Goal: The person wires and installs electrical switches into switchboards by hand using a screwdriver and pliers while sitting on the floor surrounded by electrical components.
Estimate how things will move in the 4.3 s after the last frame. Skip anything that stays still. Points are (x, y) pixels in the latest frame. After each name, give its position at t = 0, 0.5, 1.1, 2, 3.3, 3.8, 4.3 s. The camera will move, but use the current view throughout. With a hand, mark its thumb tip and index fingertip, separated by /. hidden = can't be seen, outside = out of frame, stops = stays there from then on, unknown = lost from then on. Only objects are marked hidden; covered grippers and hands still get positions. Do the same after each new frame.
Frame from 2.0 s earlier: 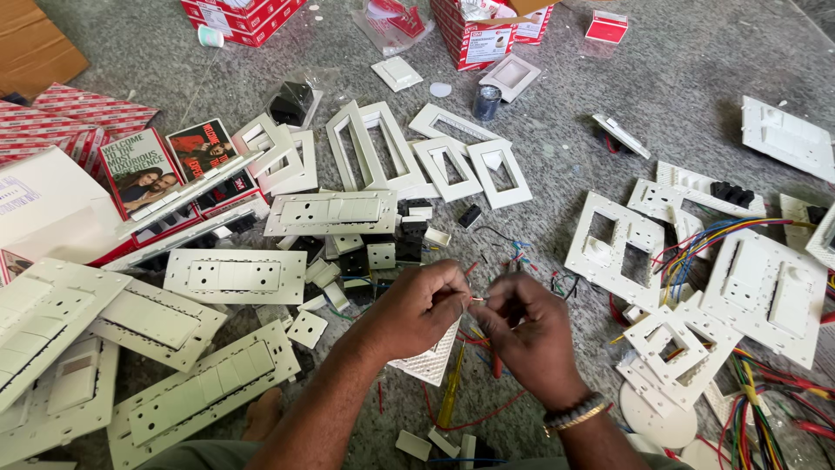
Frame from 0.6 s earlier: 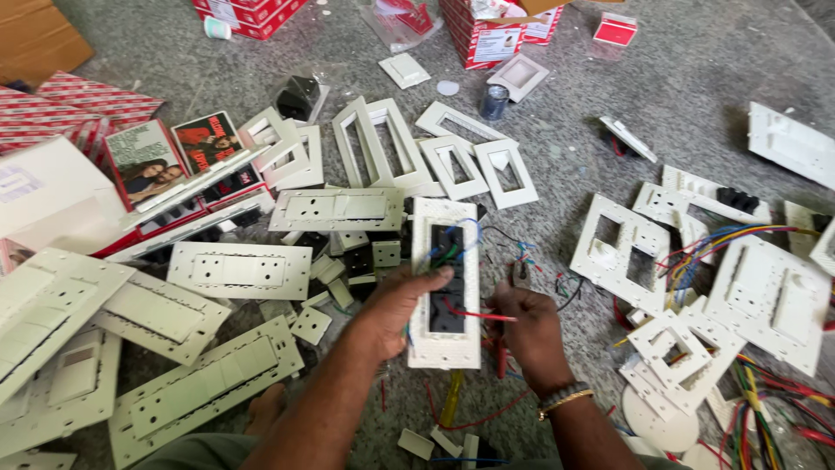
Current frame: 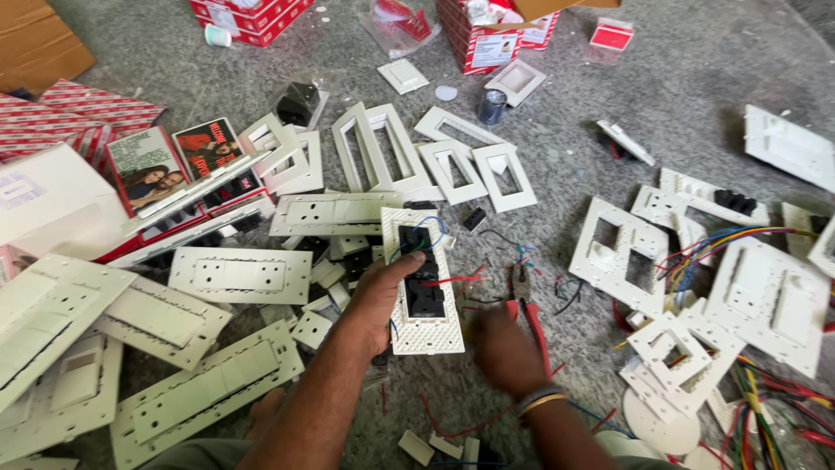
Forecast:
white switchboard with blue, green and red wires: (421, 281) (443, 305) (448, 310) (459, 314) stops
yellow screwdriver: (485, 339) (529, 267) (523, 274) (530, 271) stops
left hand: (418, 258)/(429, 263) (453, 287)/(460, 289) (446, 266)/(456, 288) (461, 278)/(465, 293) (480, 305)/(471, 295) (476, 313)/(470, 298) (467, 295)/(470, 295)
right hand: (473, 330)/(472, 324) (517, 278)/(549, 238) (524, 274)/(529, 246) (532, 280)/(537, 243) (539, 269)/(544, 240) (537, 270)/(542, 233) (540, 272)/(545, 233)

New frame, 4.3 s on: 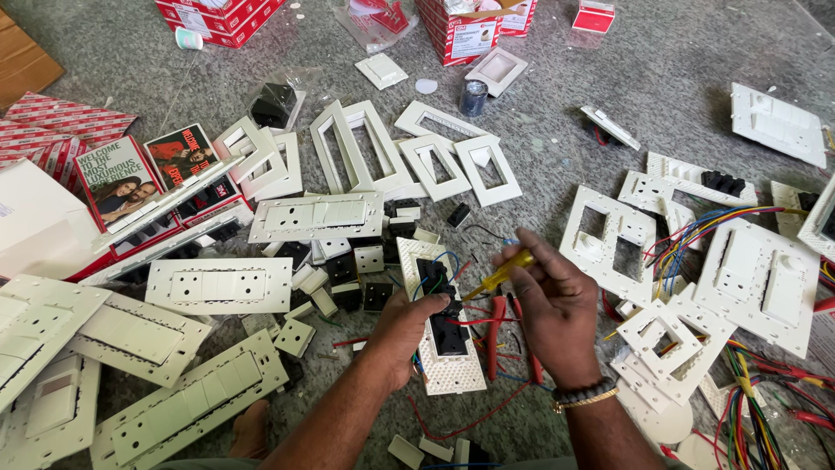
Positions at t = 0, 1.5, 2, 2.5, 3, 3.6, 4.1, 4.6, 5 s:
white switchboard with blue, green and red wires: (441, 315) (434, 288) (419, 276) (422, 270) (428, 270) (432, 267) (438, 275) (435, 283) (438, 284)
yellow screwdriver: (497, 277) hidden hidden hidden hidden (493, 357) (497, 357) hidden hidden
left hand: (445, 299)/(449, 298) (462, 308)/(438, 263) (447, 300)/(425, 258) (451, 302)/(434, 263) (456, 307)/(449, 273) (459, 305)/(456, 279) (450, 286)/(439, 251) (444, 289)/(436, 258) (470, 309)/(439, 252)
right hand: (516, 273)/(519, 233) (494, 294)/(487, 291) (484, 294)/(483, 298) (482, 292)/(476, 299) (480, 297)/(476, 301) (476, 299)/(472, 300) (466, 301)/(462, 308) (463, 308)/(462, 302) (463, 311)/(462, 302)

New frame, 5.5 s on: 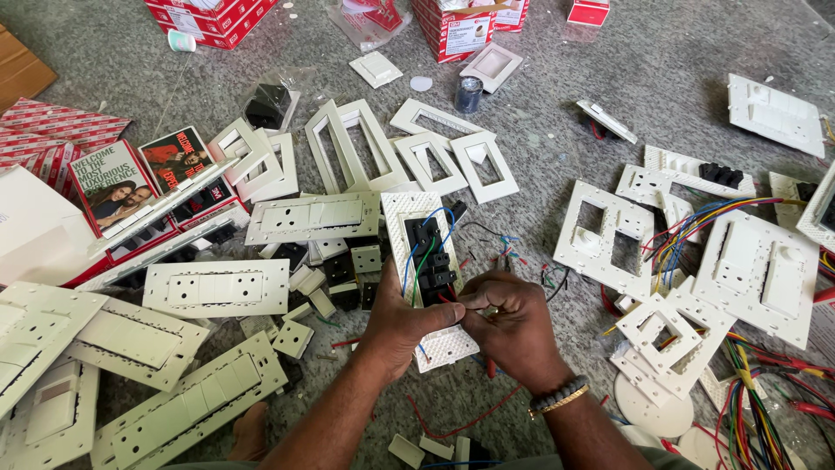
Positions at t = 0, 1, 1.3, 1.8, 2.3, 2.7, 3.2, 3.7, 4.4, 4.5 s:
white switchboard with blue, green and red wires: (429, 277) (423, 280) (425, 279) (432, 285) (435, 287) (440, 291) (436, 291) stops
yellow screwdriver: hidden hidden (513, 273) (502, 264) (498, 269) (497, 276) (496, 268) (497, 275) stops
left hand: (458, 312)/(425, 246) (456, 307)/(420, 245) (456, 311)/(418, 248) (458, 317)/(432, 257) (452, 312)/(436, 262) (458, 312)/(442, 265) (451, 305)/(438, 271) stops
right hand: (459, 313)/(461, 309) (463, 312)/(454, 302) (509, 273)/(508, 249) (518, 269)/(535, 239) (512, 276)/(519, 247) (507, 280)/(504, 245) (524, 262)/(520, 227) (503, 262)/(512, 232) (518, 271)/(515, 233) (504, 268)/(506, 235)

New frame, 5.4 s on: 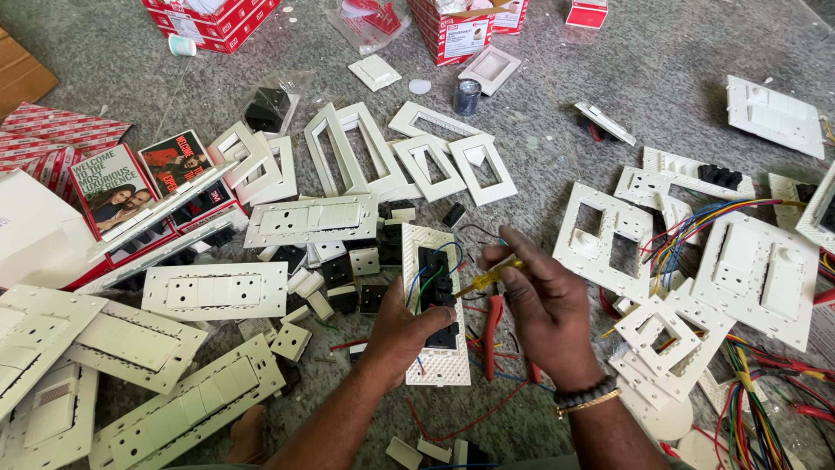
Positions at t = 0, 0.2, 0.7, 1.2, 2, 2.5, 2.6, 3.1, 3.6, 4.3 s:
white switchboard with blue, green and red wires: (436, 302) (439, 305) (418, 288) (424, 266) (435, 261) (430, 294) (431, 289) (425, 274) (426, 275) (416, 279)
yellow screwdriver: (488, 277) (496, 284) (479, 300) (458, 310) (461, 310) (497, 291) (486, 296) (473, 290) (490, 306) (477, 295)
left hand: (450, 314)/(437, 280) (457, 316)/(443, 275) (449, 318)/(407, 258) (429, 324)/(404, 246) (433, 314)/(409, 243) (419, 276)/(425, 256) (415, 271)/(425, 256) (429, 290)/(404, 246) (436, 307)/(419, 252) (446, 297)/(413, 261)
right hand: (504, 275)/(506, 235) (501, 267)/(510, 236) (490, 307)/(501, 305) (464, 308)/(481, 342) (473, 313)/(474, 340) (469, 312)/(474, 315) (458, 319)/(465, 319) (458, 304)/(455, 318) (467, 301)/(465, 305) (448, 307)/(450, 312)

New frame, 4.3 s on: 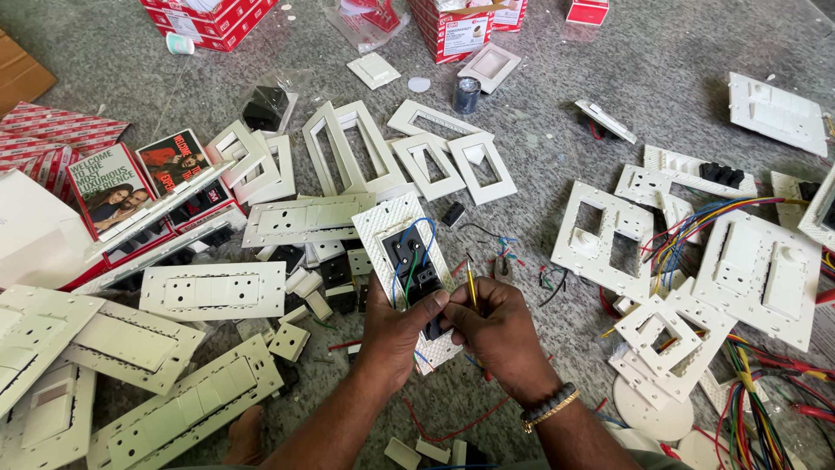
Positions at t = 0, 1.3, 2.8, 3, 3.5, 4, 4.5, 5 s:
white switchboard with blue, green and red wires: (412, 279) (400, 267) (444, 306) (439, 303) (440, 291) (442, 276) (581, 217) (529, 165)
yellow screwdriver: (474, 295) (510, 314) (499, 287) (501, 282) (504, 284) (539, 305) (617, 284) (565, 298)
left hand: (442, 297)/(410, 261) (366, 266)/(394, 241) (382, 279)/(390, 293) (381, 275)/(389, 289) (368, 273)/(378, 285) (362, 261)/(374, 269) (354, 257)/(361, 259) (303, 249)/(305, 244)
right hand: (445, 308)/(447, 313) (487, 304)/(478, 309) (479, 289)/(484, 307) (476, 296)/(475, 307) (486, 290)/(491, 279) (511, 282)/(503, 287) (600, 265)/(613, 242) (520, 318)/(516, 319)

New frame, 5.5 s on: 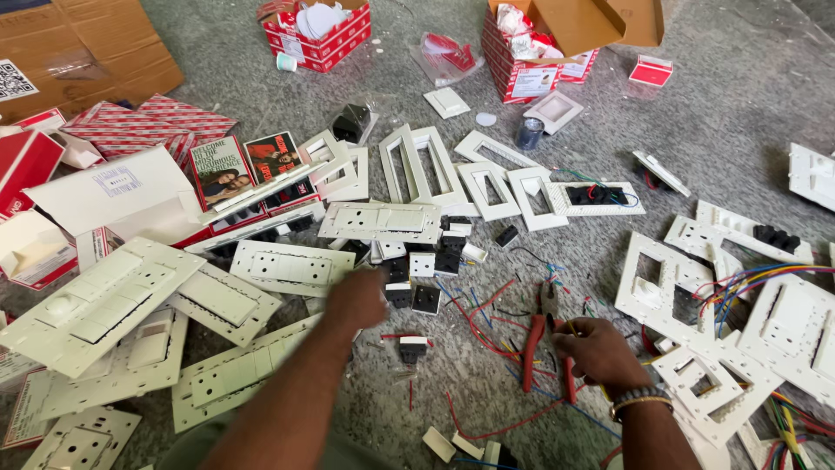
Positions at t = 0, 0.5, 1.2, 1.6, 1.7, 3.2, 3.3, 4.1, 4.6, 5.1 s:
yellow screwdriver: (569, 329) (561, 331) (556, 328) (551, 332) (552, 333) (533, 350) (567, 343) (591, 368) (591, 368) hidden
long white switchboard with a row of black-backed switches: (239, 375) (239, 375) (239, 375) (259, 359) (261, 357) (458, 334) (441, 334) (419, 356) (432, 364) (432, 364)
white switchboard with two sockets: (292, 268) (294, 269) (313, 261) stops
long red wire: (498, 431) (498, 431) (498, 431) (498, 431) (498, 431) (498, 431) (498, 431) (535, 409) (492, 330) hidden
left hand: (392, 307)/(385, 285) (298, 269)/(304, 234) (283, 336)/(281, 299) (247, 396)/(258, 344) (268, 399)/(270, 334) (439, 293)/(442, 301) (427, 294)/(426, 308) (424, 328)/(427, 329) (486, 329)/(484, 329) (373, 303)/(358, 311)
right hand: (558, 339)/(551, 339) (547, 339)/(549, 338) (545, 335)/(542, 329) (541, 339)/(537, 335) (539, 343)/(537, 338) (498, 316)/(508, 331) (534, 321)/(531, 316) (437, 410)/(451, 412) (482, 332)/(482, 342) (535, 338)/(535, 340)

